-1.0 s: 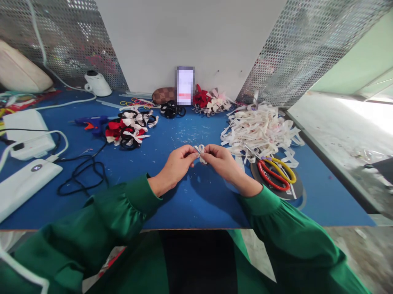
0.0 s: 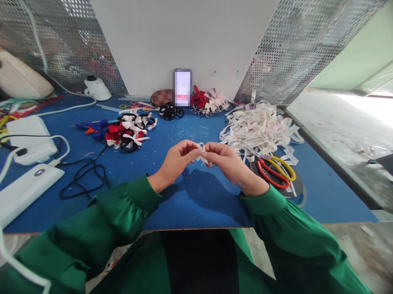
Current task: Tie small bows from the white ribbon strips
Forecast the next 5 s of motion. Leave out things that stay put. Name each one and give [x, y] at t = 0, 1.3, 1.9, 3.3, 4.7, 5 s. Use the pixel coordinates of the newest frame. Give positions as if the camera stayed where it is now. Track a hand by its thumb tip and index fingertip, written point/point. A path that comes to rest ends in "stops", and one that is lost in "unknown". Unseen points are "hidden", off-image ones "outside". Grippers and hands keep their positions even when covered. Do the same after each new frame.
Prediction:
left hand: [202, 149]/[200, 153] [203, 155]/[197, 155] [200, 148]/[198, 152] [202, 152]/[203, 162] [199, 148]/[199, 155] [200, 149]/[199, 151]
right hand: [200, 153]/[205, 159] [203, 150]/[206, 156] [201, 150]/[199, 152] [200, 151]/[202, 153] [201, 152]/[200, 152] [201, 152]/[200, 156]

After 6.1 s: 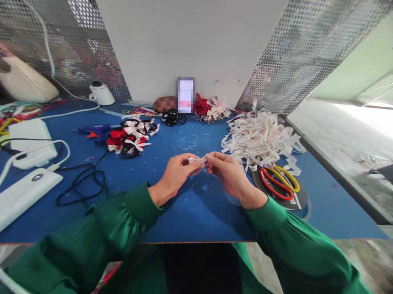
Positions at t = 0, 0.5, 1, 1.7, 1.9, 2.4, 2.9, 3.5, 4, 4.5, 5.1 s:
left hand: [207, 161]/[204, 164] [201, 157]/[200, 159] [205, 161]/[203, 163] [198, 161]/[200, 164] [197, 161]/[198, 165] [195, 159]/[196, 164] [197, 162]/[198, 167] [203, 156]/[202, 163] [203, 159]/[203, 163] [201, 154]/[203, 163] [205, 162]/[203, 163]
right hand: [205, 155]/[207, 163] [205, 156]/[205, 158] [205, 161]/[204, 159] [204, 160]/[200, 162] [205, 161]/[201, 163] [206, 160]/[202, 161] [207, 163]/[202, 167] [208, 163]/[206, 168] [208, 164]/[207, 167] [204, 157]/[206, 163] [206, 152]/[207, 160]

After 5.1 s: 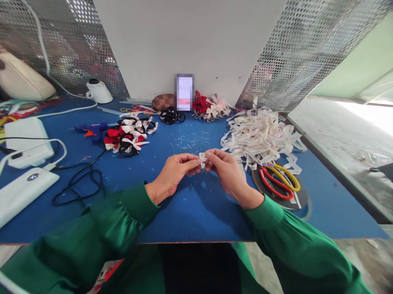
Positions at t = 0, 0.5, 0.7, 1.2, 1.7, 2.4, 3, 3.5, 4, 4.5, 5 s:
small white ribbon bow: [203, 159] [204, 152] [204, 153] [203, 152] [199, 150] [198, 154] [198, 153] [197, 154] [199, 154] stops
right hand: [205, 151]/[205, 159] [203, 155]/[205, 160] [202, 154]/[204, 160] [205, 151]/[205, 155] [201, 159]/[201, 158] [205, 158]/[204, 160] stops

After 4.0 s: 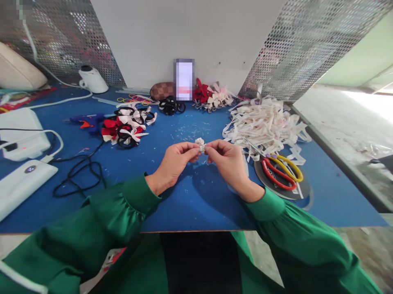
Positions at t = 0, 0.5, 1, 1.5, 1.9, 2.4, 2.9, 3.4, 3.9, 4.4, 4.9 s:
left hand: [204, 149]/[203, 150] [205, 150]/[203, 151] [205, 149]/[203, 150] [205, 150]/[203, 151] [201, 150]/[200, 153] [197, 152]/[197, 152] [203, 147]/[200, 150] [203, 149]/[202, 152] [192, 144]/[194, 148] [195, 145]/[196, 149] [198, 150]/[199, 154]

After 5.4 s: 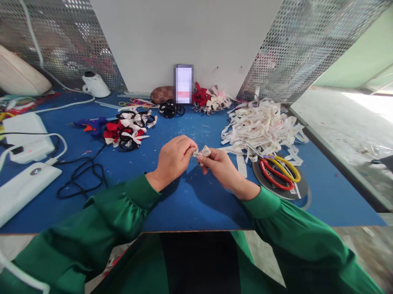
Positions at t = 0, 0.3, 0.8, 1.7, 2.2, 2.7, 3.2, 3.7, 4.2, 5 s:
small white ribbon bow: [203, 152] [204, 150] [203, 150] [202, 152] [200, 152] [201, 151] [199, 150] [197, 150] [194, 153] [196, 151]
left hand: [194, 146]/[194, 152] [202, 150]/[200, 154] [200, 151]/[196, 154] [195, 151]/[196, 155] [198, 150]/[199, 156] [201, 150]/[199, 153] [202, 151]/[200, 154] [199, 151]/[197, 154] stops

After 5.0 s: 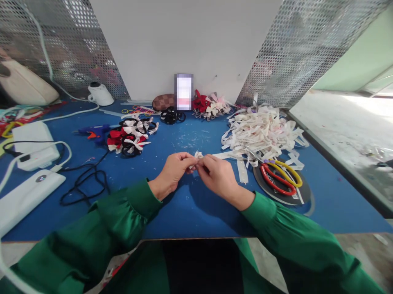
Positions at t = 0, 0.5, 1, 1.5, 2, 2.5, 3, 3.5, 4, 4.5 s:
small white ribbon bow: [198, 157] [200, 155] [204, 162] [200, 161] [199, 159] [206, 164] [200, 157] [202, 155] [202, 158] [199, 154]
left hand: [201, 160]/[196, 164] [202, 158]/[195, 162] [208, 163]/[200, 168] [200, 153]/[198, 161] [201, 151]/[197, 156] [206, 162]/[200, 165] [202, 157]/[199, 162] [203, 154]/[201, 162] [205, 162]/[201, 168] [202, 155]/[199, 161]
right hand: [201, 164]/[202, 171] [203, 153]/[208, 157] [202, 155]/[206, 161] [202, 153]/[203, 157] [200, 157]/[200, 159] [202, 155]/[204, 159] [200, 155]/[201, 160] [202, 154]/[205, 157] [200, 155]/[202, 159] [198, 157]/[203, 164]

